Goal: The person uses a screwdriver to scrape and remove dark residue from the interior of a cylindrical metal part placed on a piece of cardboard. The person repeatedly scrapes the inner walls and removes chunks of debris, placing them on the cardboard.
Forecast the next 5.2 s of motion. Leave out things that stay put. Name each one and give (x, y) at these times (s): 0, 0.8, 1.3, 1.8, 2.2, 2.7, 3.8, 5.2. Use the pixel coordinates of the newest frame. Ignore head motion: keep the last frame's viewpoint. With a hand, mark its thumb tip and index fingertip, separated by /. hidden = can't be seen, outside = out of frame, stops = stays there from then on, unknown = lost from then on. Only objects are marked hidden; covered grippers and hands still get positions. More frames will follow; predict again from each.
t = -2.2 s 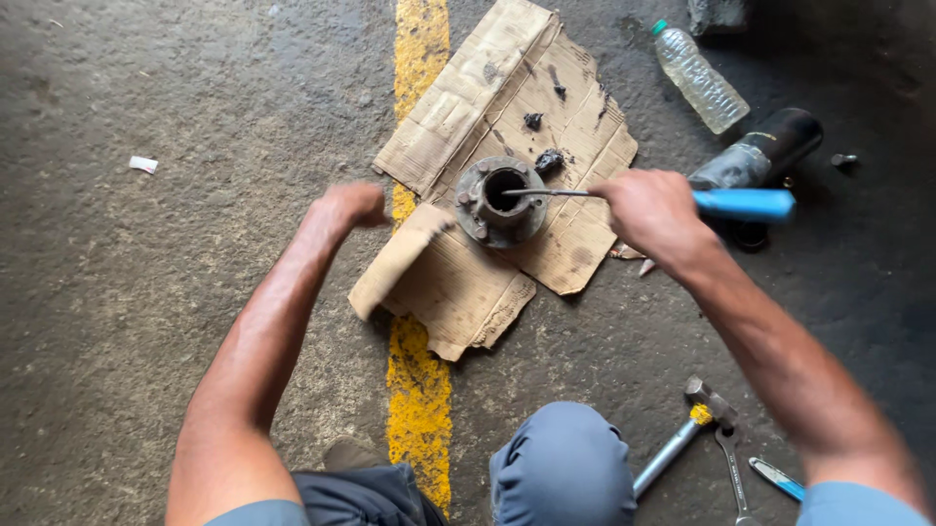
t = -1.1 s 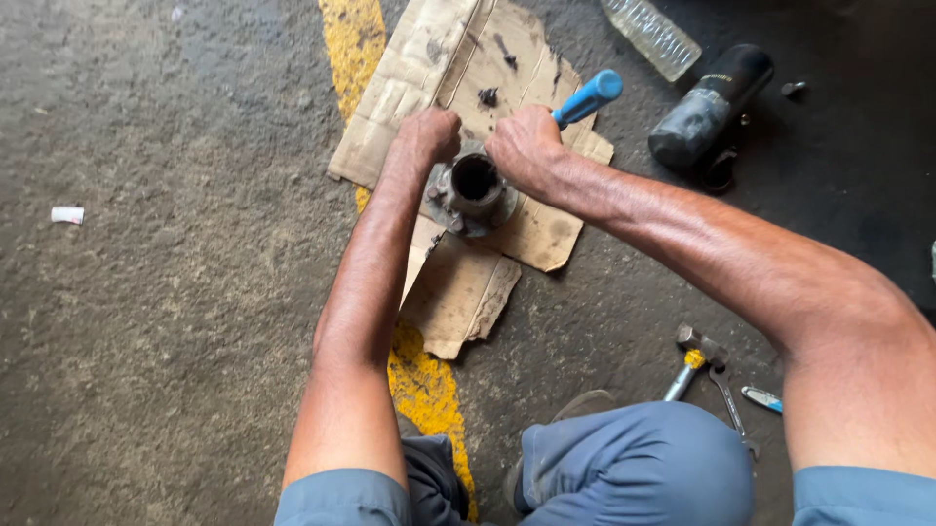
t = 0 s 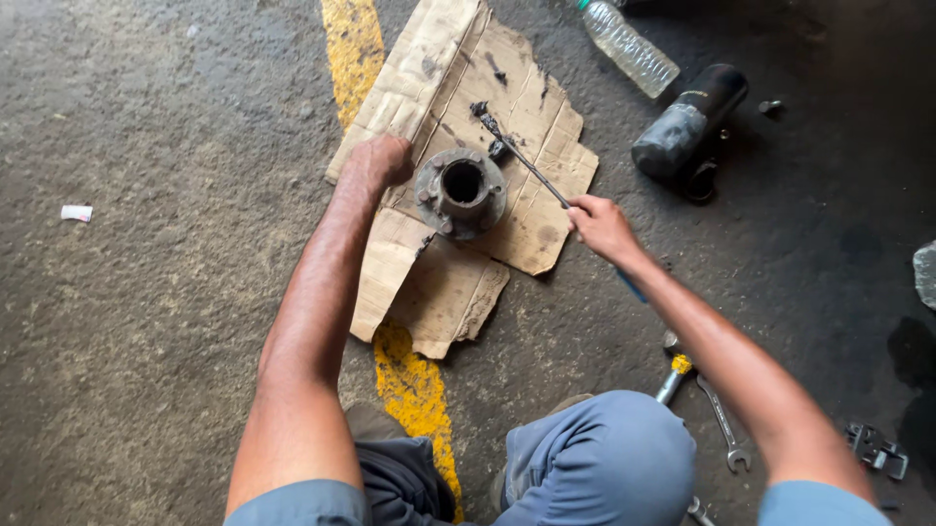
long screwdriver with blue handle: (566, 205) (561, 201) (551, 209) (553, 212) (548, 223) (598, 178) (488, 141) (554, 160)
left hand: (396, 165)/(399, 164) (466, 167)/(467, 171) (471, 166)/(473, 168) (475, 164)/(471, 168) (476, 159)/(472, 160) (423, 154)/(428, 158) (426, 157)/(426, 161) (429, 165)/(443, 166)
right hand: (570, 208)/(564, 201) (561, 202)/(563, 201) (549, 213)/(550, 215) (550, 219)/(551, 223) (544, 234)/(548, 231) (580, 181)/(568, 171) (475, 166)/(484, 165) (534, 170)/(524, 175)

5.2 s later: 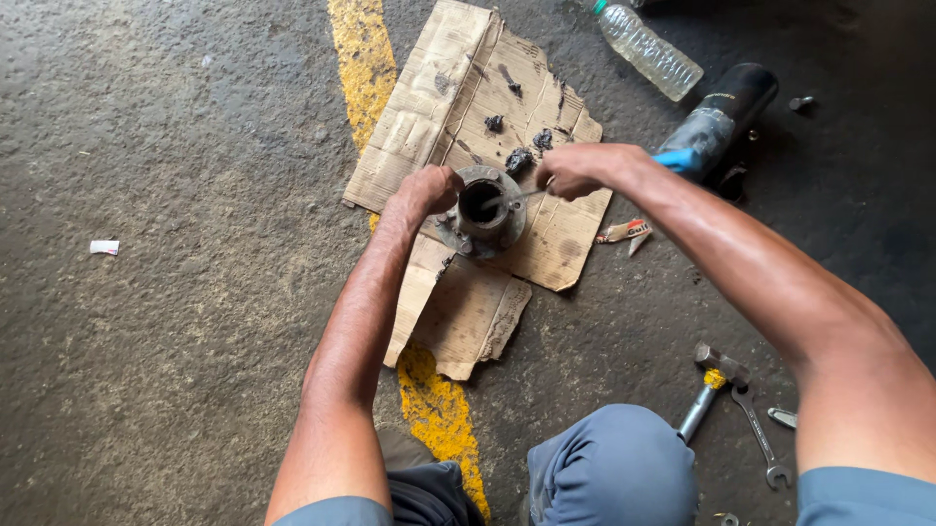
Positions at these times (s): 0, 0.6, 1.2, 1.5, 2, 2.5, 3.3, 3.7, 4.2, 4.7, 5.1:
long screwdriver with blue handle: (578, 180) (611, 179) (560, 183) (559, 197) (569, 215) (575, 241) (507, 188) (513, 180) (505, 171) (543, 178) (567, 185)
left hand: (449, 187)/(463, 187) (439, 190)/(441, 186) (454, 188)/(454, 189) stops
right hand: (557, 192)/(547, 196) (622, 183)/(609, 181) (565, 184)/(558, 189) (553, 198)/(549, 201) (571, 222)/(564, 231) (573, 241)/(569, 248) (490, 205)/(495, 209) (489, 198)/(492, 200) (496, 202)/(499, 202) (518, 198)/(518, 199) (544, 196)/(541, 204)

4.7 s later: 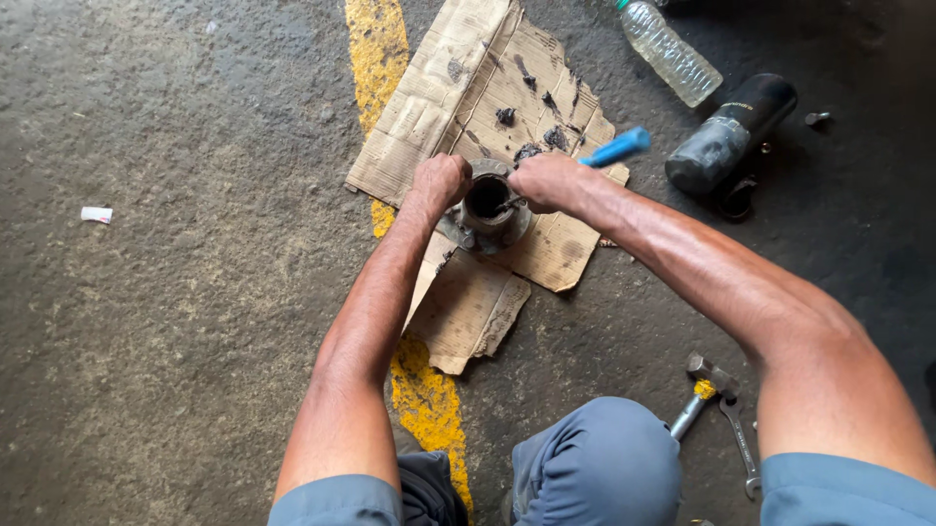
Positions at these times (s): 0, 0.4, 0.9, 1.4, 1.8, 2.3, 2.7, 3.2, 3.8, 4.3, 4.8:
long screwdriver with blue handle: (563, 174) (587, 183) (654, 186) (575, 202) (571, 224) (584, 249) (582, 226) (631, 203) (578, 156) (520, 155) (569, 145)
left hand: (469, 181)/(467, 179) (468, 180)/(468, 177) (466, 176)/(462, 177) (462, 184)/(462, 180) (465, 189)/(464, 182) (464, 183)/(461, 181) (464, 185)/(463, 181) (448, 195)/(464, 189) (450, 194)/(466, 189) (443, 201)/(464, 192) (449, 211)/(462, 202)
right hand: (535, 192)/(535, 193) (563, 192)/(559, 200) (634, 182)/(626, 185) (579, 198)/(569, 205) (572, 228)/(567, 237) (583, 251)/(580, 255) (578, 227)/(581, 231) (612, 209)/(586, 201) (549, 174)/(560, 177) (512, 188)/(525, 184) (537, 176)/(548, 170)

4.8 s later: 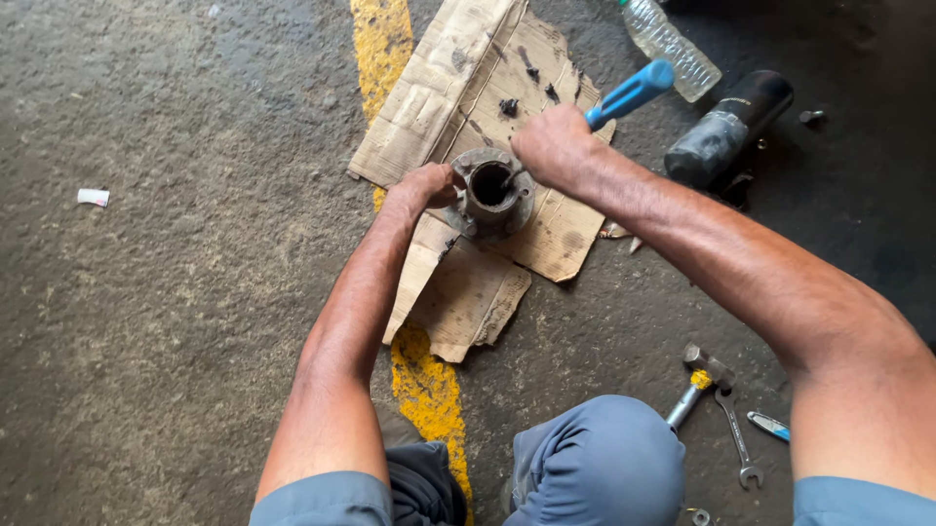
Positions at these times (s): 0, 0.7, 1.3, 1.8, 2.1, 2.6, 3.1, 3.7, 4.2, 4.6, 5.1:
long screwdriver with blue handle: (573, 129) (531, 153) (530, 160) (529, 159) (538, 169) (584, 172) (649, 197) (611, 208) stops
cylindrical flanged metal hub: (488, 193) (483, 197) (483, 198) (484, 199) (485, 194) (485, 194) (484, 199) (473, 208) (472, 213) (494, 218) (550, 250)
left hand: (450, 199)/(463, 190) (452, 197)/(467, 188) (454, 198)/(466, 190) (449, 197)/(464, 190) (448, 199)/(463, 190) (447, 200)/(459, 191) (447, 192)/(450, 192) (433, 177)/(432, 176) (460, 165)/(435, 176) (496, 173)/(466, 167) (559, 227)/(537, 228)
right hand: (541, 159)/(552, 154) (511, 178)/(522, 178) (500, 179)/(504, 181) (513, 177)/(515, 185) (512, 192)/(516, 188) (547, 187)/(551, 190) (648, 196)/(636, 202) (595, 215)/(597, 212) (543, 268)/(536, 241) (609, 235)/(601, 224) (606, 212)/(597, 210)

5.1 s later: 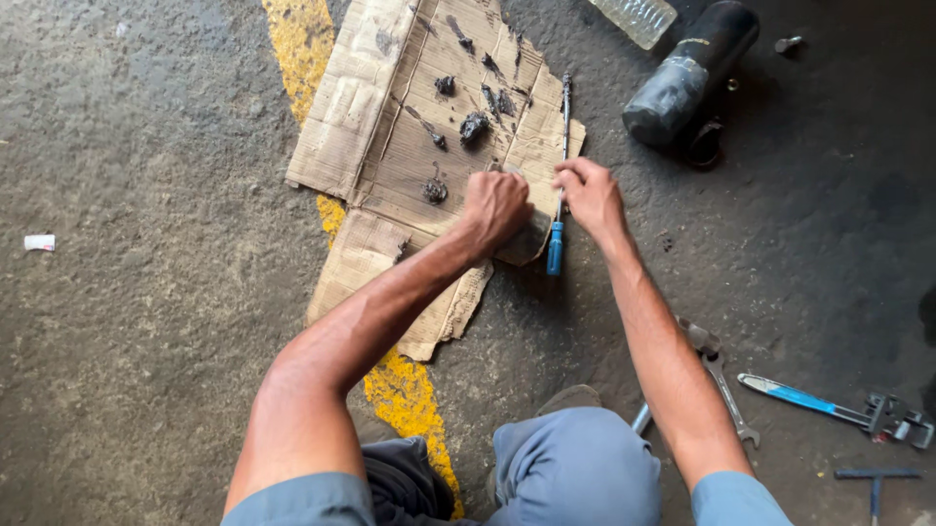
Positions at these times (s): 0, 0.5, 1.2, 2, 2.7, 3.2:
cylindrical flanged metal hub: (515, 222) (516, 222) (515, 230) (495, 239) (446, 228) (446, 228)
left hand: (520, 197)/(496, 201) (482, 162)/(469, 166) (458, 165)/(450, 165) (444, 189)/(439, 183) (464, 190)/(469, 172) (437, 228)/(430, 219)
right hand: (563, 174)/(555, 173) (553, 196)/(554, 208) (530, 231)/(550, 205) (525, 225)/(515, 214) (511, 176)/(499, 163) unknown

